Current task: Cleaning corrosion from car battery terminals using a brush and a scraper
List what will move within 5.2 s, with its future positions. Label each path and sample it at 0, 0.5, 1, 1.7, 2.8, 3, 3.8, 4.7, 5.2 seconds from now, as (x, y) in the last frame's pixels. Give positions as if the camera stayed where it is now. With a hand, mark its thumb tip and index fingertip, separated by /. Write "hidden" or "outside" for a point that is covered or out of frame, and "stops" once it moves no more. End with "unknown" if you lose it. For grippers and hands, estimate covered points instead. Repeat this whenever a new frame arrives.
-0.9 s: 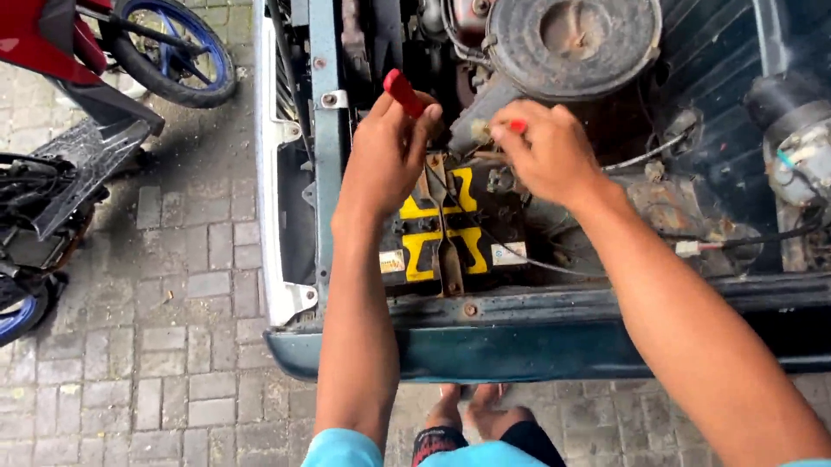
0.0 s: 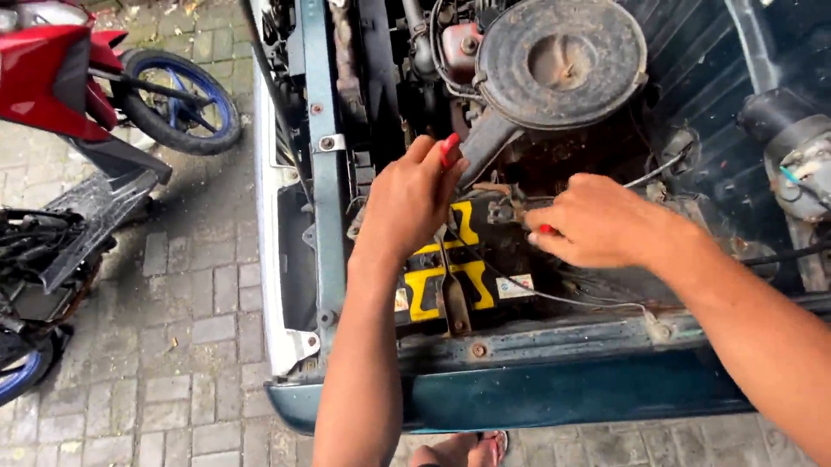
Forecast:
red-handled scraper with dark tip: (445, 156) (453, 158) (452, 160) (450, 161) (439, 153) (439, 152) (441, 153) (400, 170) (395, 209)
wooden paintbrush with red tip: (526, 221) (542, 217) (543, 266) (505, 251) (495, 259) (495, 275) (483, 230) (505, 199) (507, 203)
left hand: (461, 163)/(450, 163) (468, 170)/(460, 169) (465, 172)/(460, 171) (462, 172)/(457, 172) (453, 164)/(444, 165) (450, 164)/(449, 163) (452, 169)/(449, 168) (422, 189)/(420, 191) (414, 219)/(408, 219)
right hand: (532, 237)/(563, 246) (551, 221)/(571, 236) (533, 256)/(548, 275) (517, 251)/(514, 268) (501, 252)/(494, 272) (500, 262)/(507, 286) (490, 226)/(493, 241) (513, 182)/(513, 205) (503, 208)/(518, 213)

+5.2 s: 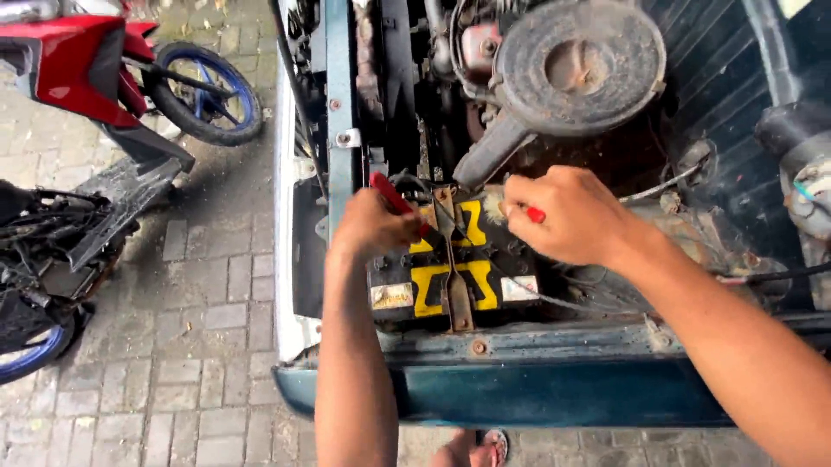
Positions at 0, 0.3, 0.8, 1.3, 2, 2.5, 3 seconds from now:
red-handled scraper with dark tip: (404, 209) (397, 224) (395, 223) (398, 228) (385, 227) (390, 225) (394, 228)
wooden paintbrush with red tip: (513, 208) (525, 202) (528, 217) (487, 253) (491, 241) (511, 275) (512, 276)
left hand: (421, 220)/(416, 220) (418, 237)/(417, 238) (417, 237)/(410, 235) (424, 248)/(420, 240) (405, 245)/(404, 237) (410, 241)/(409, 230) (416, 243)/(416, 233)
right hand: (508, 213)/(523, 218) (520, 201)/(545, 216) (525, 216)/(551, 234) (490, 247)/(489, 268) (497, 236)/(497, 255) (510, 270)/(521, 289) (512, 270)/(527, 290)

